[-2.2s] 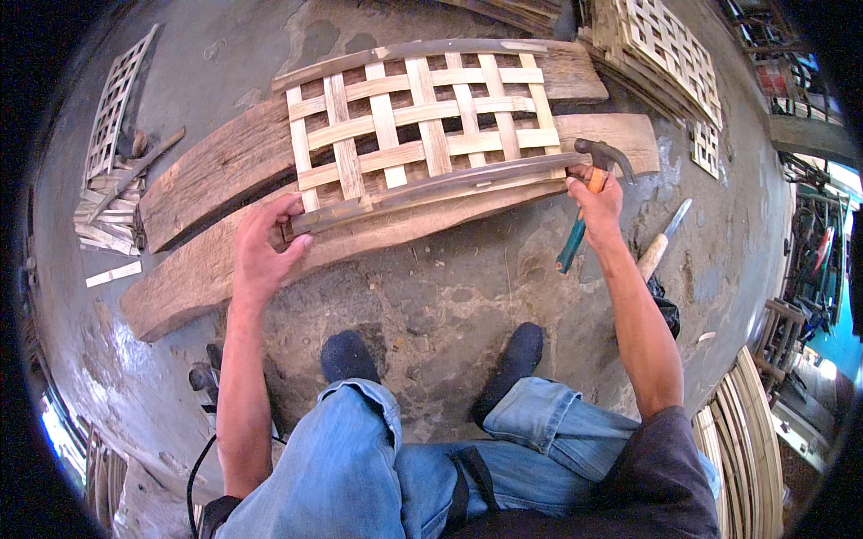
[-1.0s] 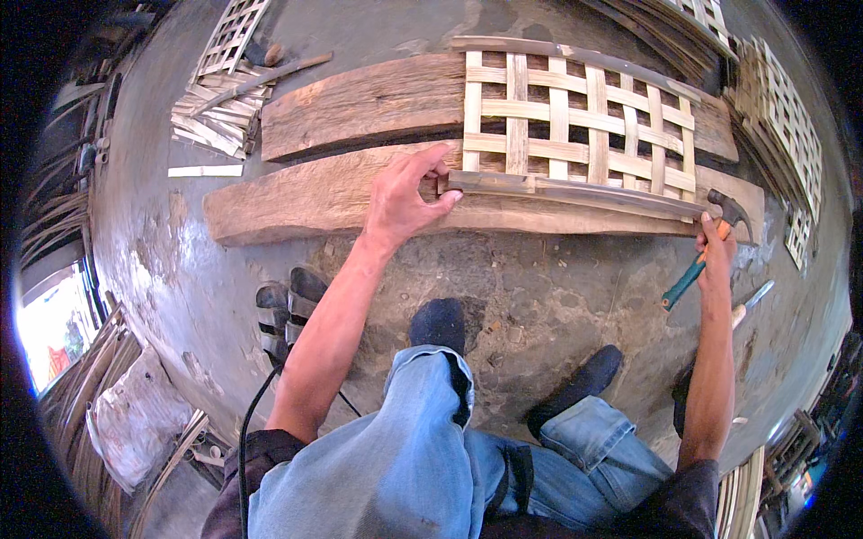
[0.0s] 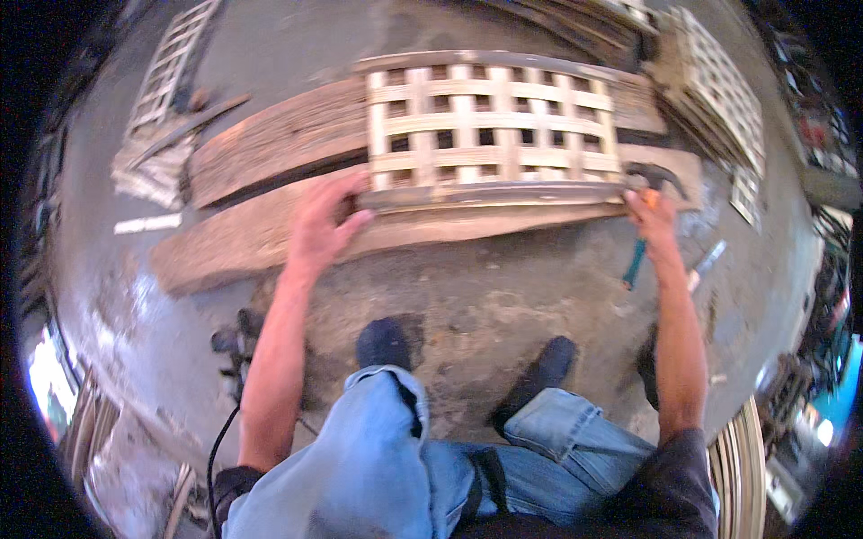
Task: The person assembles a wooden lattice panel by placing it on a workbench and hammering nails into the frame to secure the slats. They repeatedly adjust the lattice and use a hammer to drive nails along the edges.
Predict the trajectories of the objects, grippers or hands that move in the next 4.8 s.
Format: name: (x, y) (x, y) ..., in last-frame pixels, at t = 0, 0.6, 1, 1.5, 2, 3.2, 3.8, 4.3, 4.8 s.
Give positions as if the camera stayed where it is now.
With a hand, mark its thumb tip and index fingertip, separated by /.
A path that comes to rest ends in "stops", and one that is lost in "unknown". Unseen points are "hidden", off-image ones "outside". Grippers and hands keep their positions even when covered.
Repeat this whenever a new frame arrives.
claw hammer with orange and teal handle: (649, 213) (644, 317) (633, 313) stops
left hand: (370, 219)/(365, 175) (323, 169)/(316, 147) (346, 223)/(342, 169) (354, 221)/(350, 168) (357, 222)/(352, 169) (361, 216)/(357, 166) (359, 214)/(354, 169) (352, 214)/(348, 169) (350, 215)/(346, 170)
right hand: (627, 194)/(632, 203) (634, 298)/(644, 295) (633, 192)/(632, 166) (628, 198)/(620, 176) (627, 206)/(625, 178) (634, 200)/(632, 183) (631, 201)/(630, 184) (625, 204)/(624, 187) (626, 205)/(624, 188)

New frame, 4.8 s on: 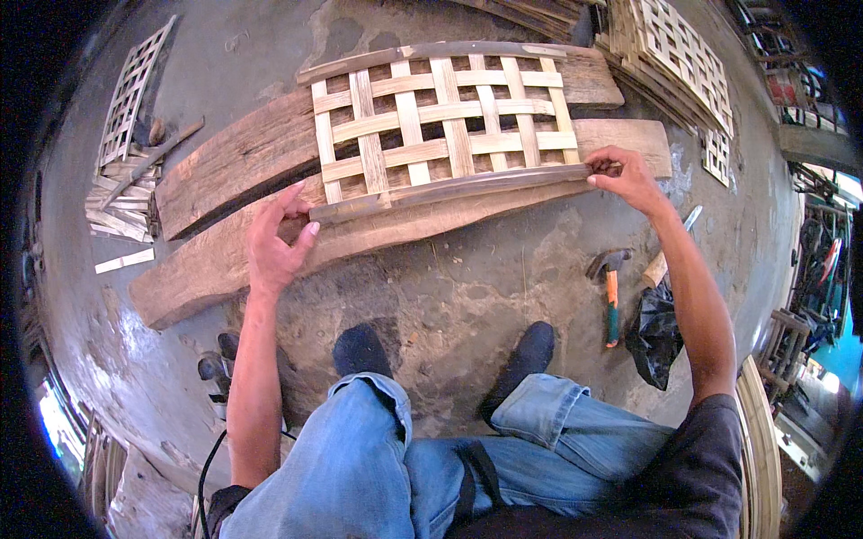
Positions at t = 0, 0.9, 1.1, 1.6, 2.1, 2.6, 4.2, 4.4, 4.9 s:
left hand: (310, 227)/(300, 183) (316, 228)/(313, 203) (322, 225)/(318, 205) (331, 221)/(325, 200) (339, 223)/(334, 206) stops

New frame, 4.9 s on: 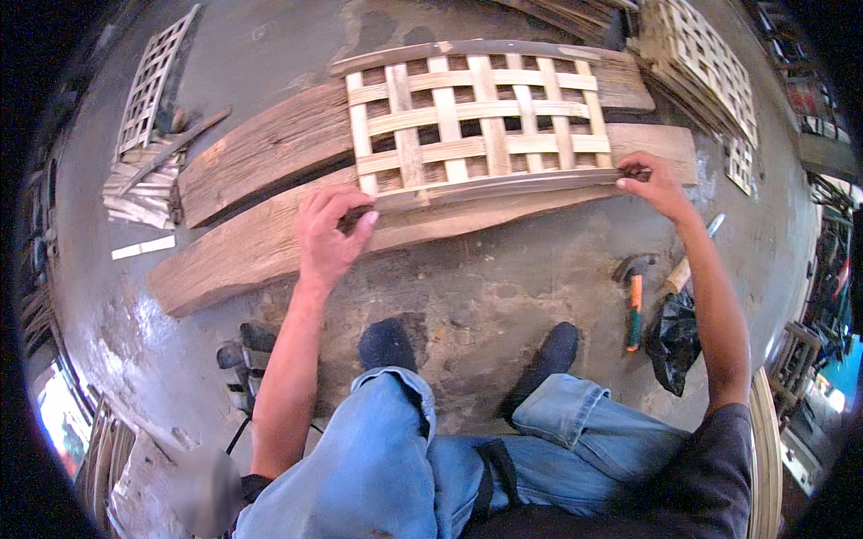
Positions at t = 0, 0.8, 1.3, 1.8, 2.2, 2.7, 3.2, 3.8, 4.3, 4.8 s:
long gray-brown bamboo strip: (499, 185) (497, 185) (488, 188) (491, 186) (482, 188) (476, 190) (479, 187) (491, 187) stops
left hand: (373, 217)/(367, 200) (374, 216)/(365, 197) (371, 218)/(359, 194) (367, 216)/(359, 195) (369, 218)/(359, 198) (361, 216)/(354, 195) (361, 221)/(351, 196) (359, 218)/(348, 197) (347, 218)/(339, 198) (348, 219)/(338, 200)
right hand: (622, 185)/(620, 169) (622, 186)/(621, 168) (634, 164)/(634, 146) (399, 201)/(395, 184) (393, 196)/(390, 185) (412, 178)/(409, 165) (454, 495)/(410, 482) outside (632, 176)/(630, 174) (622, 177)/(622, 173)

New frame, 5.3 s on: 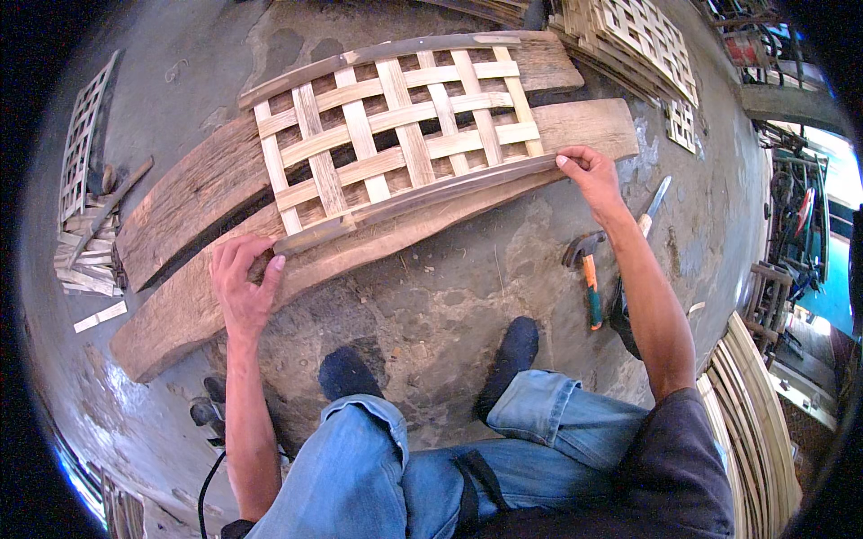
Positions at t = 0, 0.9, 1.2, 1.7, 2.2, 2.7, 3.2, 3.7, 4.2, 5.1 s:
long gray-brown bamboo strip: (419, 198) (423, 195) (421, 196) (418, 199) (424, 197) (439, 190) (442, 194) (425, 198) (427, 198) (407, 200)
left hand: (281, 258)/(267, 243) (281, 257)/(269, 242) (281, 257)/(269, 243) (282, 259)/(268, 246) (289, 259)/(280, 241) (297, 254)/(289, 236) (298, 257)/(291, 241) (297, 258)/(291, 241) (299, 262)/(292, 243) outside
right hand: (557, 160)/(556, 155) (555, 160)/(553, 153) (555, 160)/(552, 153) (552, 160)/(551, 155) (560, 159)/(560, 156) (562, 159)/(563, 154) (562, 160)/(563, 155) (599, 184)/(599, 187) (589, 259)/(603, 253) (598, 290)/(606, 277)

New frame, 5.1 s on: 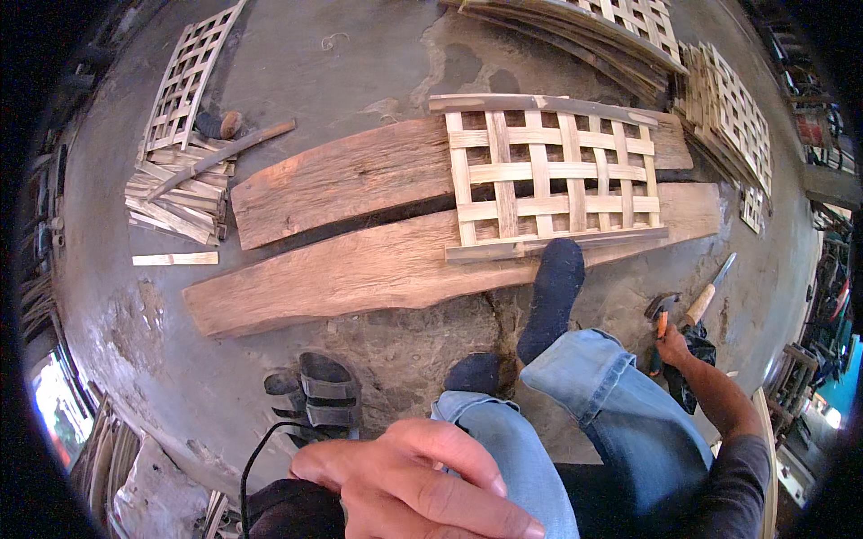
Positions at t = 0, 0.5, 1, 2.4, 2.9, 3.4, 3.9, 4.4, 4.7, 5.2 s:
claw hammer with orange and teal handle: (661, 327) (681, 330) (716, 147) (529, 294) (523, 297) (514, 293) (519, 285) (515, 286) (514, 288) (536, 292)
left hand: outside (488, 302)/(491, 295) (458, 246)/(454, 235) (471, 248)/(471, 240) (468, 250)/(471, 241) (469, 250)/(469, 234) (472, 247)/(475, 225) (453, 259)/(450, 240) stops
right hand: (656, 342)/(665, 332) (680, 343)/(685, 339) (704, 142)/(692, 128) (522, 307)/(530, 286) (514, 304)/(521, 292) (503, 299)/(510, 291) (508, 288)/(513, 283) (503, 289)/(506, 283) (504, 292)/(510, 279) (514, 297)/(523, 280)

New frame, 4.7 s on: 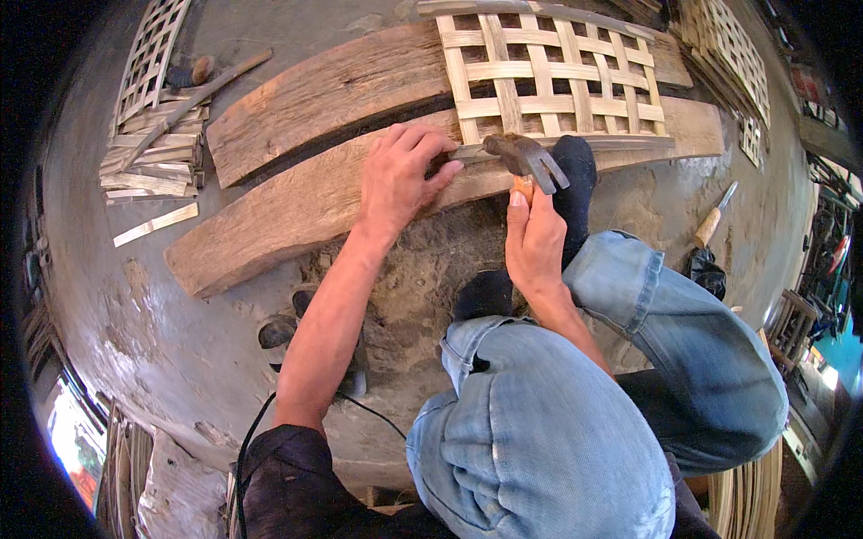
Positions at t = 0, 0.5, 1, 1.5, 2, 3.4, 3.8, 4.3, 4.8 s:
claw hammer with orange and teal handle: (525, 193) (550, 192) (542, 177) (537, 176) (538, 172) (519, 145) (527, 162) (576, 156) (712, 110)
long gray-brown bamboo strip: (572, 143) (570, 145) (565, 145) (570, 145) (570, 146) (566, 146) (570, 147) (572, 147) (664, 167)
left hand: (456, 166)/(449, 147) (457, 167)/(449, 148) (456, 167)/(445, 147) (458, 166)/(447, 147) (459, 165)/(446, 148) (459, 168)/(451, 150) (461, 166)/(451, 150) (460, 169)/(452, 141) (643, 135)/(629, 92)
right hand: (515, 194)/(520, 182) (529, 195)/(535, 180) (532, 173)/(535, 177) (535, 159)/(529, 174) (529, 161)/(531, 155) (483, 143)/(508, 141) (488, 156)/(506, 158) (529, 139)/(558, 148) (656, 90)/(684, 102)

